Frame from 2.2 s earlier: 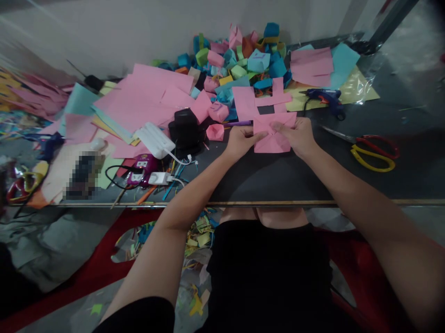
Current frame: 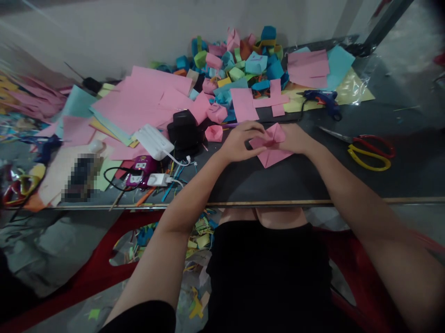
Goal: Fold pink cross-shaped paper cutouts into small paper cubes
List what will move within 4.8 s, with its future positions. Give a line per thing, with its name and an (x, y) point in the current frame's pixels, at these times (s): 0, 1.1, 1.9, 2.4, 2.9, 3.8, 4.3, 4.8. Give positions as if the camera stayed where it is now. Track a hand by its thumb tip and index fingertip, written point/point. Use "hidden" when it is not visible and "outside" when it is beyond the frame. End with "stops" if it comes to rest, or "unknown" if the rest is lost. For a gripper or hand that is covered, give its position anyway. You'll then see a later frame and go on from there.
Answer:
left hand: (266, 149)/(265, 140) (259, 149)/(256, 149) (259, 147)/(251, 150) (260, 147)/(252, 151) (262, 147)/(253, 150) (261, 147)/(256, 148) (263, 146)/(258, 147) (261, 147)/(260, 147)
right hand: (263, 149)/(268, 138) (265, 158)/(257, 139) (266, 159)/(256, 139) (268, 156)/(257, 139) (266, 161)/(256, 139) (264, 153)/(258, 139) (264, 161)/(256, 139) (265, 159)/(256, 137)

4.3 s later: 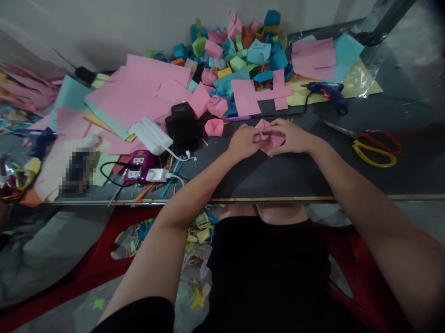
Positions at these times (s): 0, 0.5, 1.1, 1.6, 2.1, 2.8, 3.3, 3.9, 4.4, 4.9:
left hand: (264, 142)/(259, 142) (263, 142)/(261, 142) (262, 149)/(264, 148) (264, 151)/(265, 149) (266, 152)/(266, 147) (260, 159)/(260, 144) (248, 146)/(248, 145) (248, 146)/(245, 151) (243, 144)/(244, 141) (247, 147)/(257, 148)
right hand: (266, 156)/(257, 134) (267, 155)/(257, 132) (265, 141)/(258, 134) stops

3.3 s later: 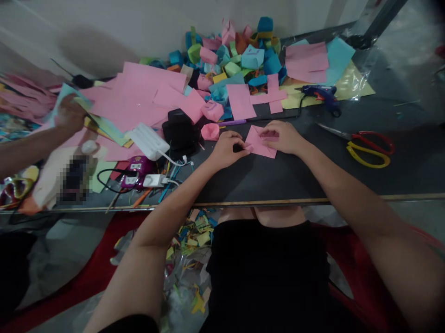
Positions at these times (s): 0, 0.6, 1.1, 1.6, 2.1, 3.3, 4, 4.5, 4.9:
creased pink paper piece: (261, 142) (261, 142) (260, 142) (261, 142) (261, 142) (261, 141) (262, 141) (270, 132) (268, 131)
left hand: (245, 150)/(244, 148) (244, 149)/(242, 154) (239, 147)/(241, 144) (244, 150)/(253, 151) (270, 174)/(268, 155) (270, 175)/(261, 155) (257, 153)/(262, 151) (265, 133)/(264, 134) (268, 126)/(265, 128)
right hand: (262, 143)/(257, 137) (262, 145)/(256, 138) (261, 144)/(255, 139) (262, 144)/(256, 138) (263, 142)/(256, 137) (262, 147)/(255, 136) (262, 142)/(258, 139) (276, 130)/(270, 127) (280, 131)/(269, 128)

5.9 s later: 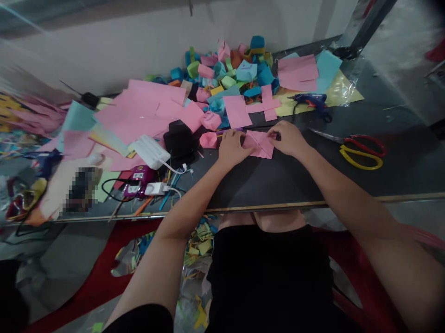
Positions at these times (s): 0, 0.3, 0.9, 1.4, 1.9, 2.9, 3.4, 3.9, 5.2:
left hand: (252, 145)/(245, 137) (252, 144)/(244, 137) (252, 149)/(253, 139) (250, 150)/(251, 138) (251, 153)/(250, 139) (250, 158)/(253, 153) (254, 157)/(254, 151) (253, 158)/(256, 151) (255, 149)/(261, 145)
right hand: (269, 139)/(265, 138) (262, 144)/(262, 139) (260, 148)/(257, 143) (262, 158)/(260, 150) (265, 163)/(263, 162) (258, 149)/(262, 149) (259, 148)/(262, 149) (259, 146)/(260, 144) (269, 140)/(264, 134)

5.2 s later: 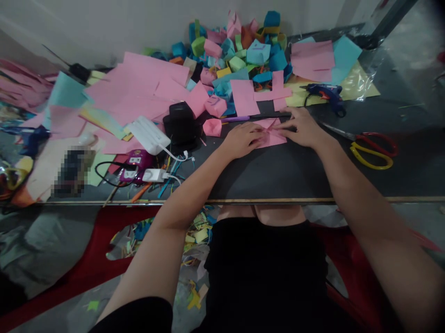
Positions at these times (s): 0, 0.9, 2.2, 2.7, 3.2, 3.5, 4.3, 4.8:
creased pink paper piece: (270, 132) (267, 131) (265, 141) (270, 124) (272, 126) (269, 127) (263, 133) (264, 128)
left hand: (261, 141)/(266, 137) (260, 139)/(266, 133) (266, 143)/(270, 128) (259, 120)/(255, 128) (268, 135)/(263, 124) (266, 126)/(262, 128) (260, 129)/(259, 119) (261, 120)/(254, 128)
right hand: (275, 132)/(271, 126) (269, 132)/(265, 127) (262, 141)/(271, 141) (267, 120)/(270, 121) (263, 128)/(271, 121) (263, 132)/(272, 129) (273, 122)/(260, 121) (265, 123)/(269, 129)

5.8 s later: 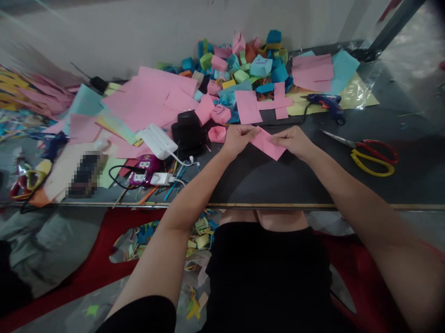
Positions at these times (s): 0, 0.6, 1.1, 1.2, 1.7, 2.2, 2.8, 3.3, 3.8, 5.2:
creased pink paper piece: (268, 144) (268, 150) (269, 148) (265, 144) (250, 130) (271, 130) (267, 131) (269, 129) (269, 134) (272, 133)
left hand: (261, 129)/(260, 131) (265, 131)/(263, 134) (267, 130)/(263, 135) (264, 126)/(259, 132) (242, 115)/(243, 122) (270, 118)/(267, 118) (270, 120)/(263, 123) (277, 126)/(263, 135) (271, 121)/(264, 129) (275, 123)/(269, 138)
right hand: (263, 141)/(266, 142) (259, 141)/(267, 148) (260, 137)/(269, 145) (259, 140)/(268, 147) (271, 131)/(277, 141) (267, 134)/(273, 136) (268, 134)/(272, 135) (268, 131)/(275, 135) (270, 128)/(274, 136) (270, 128)/(273, 129)

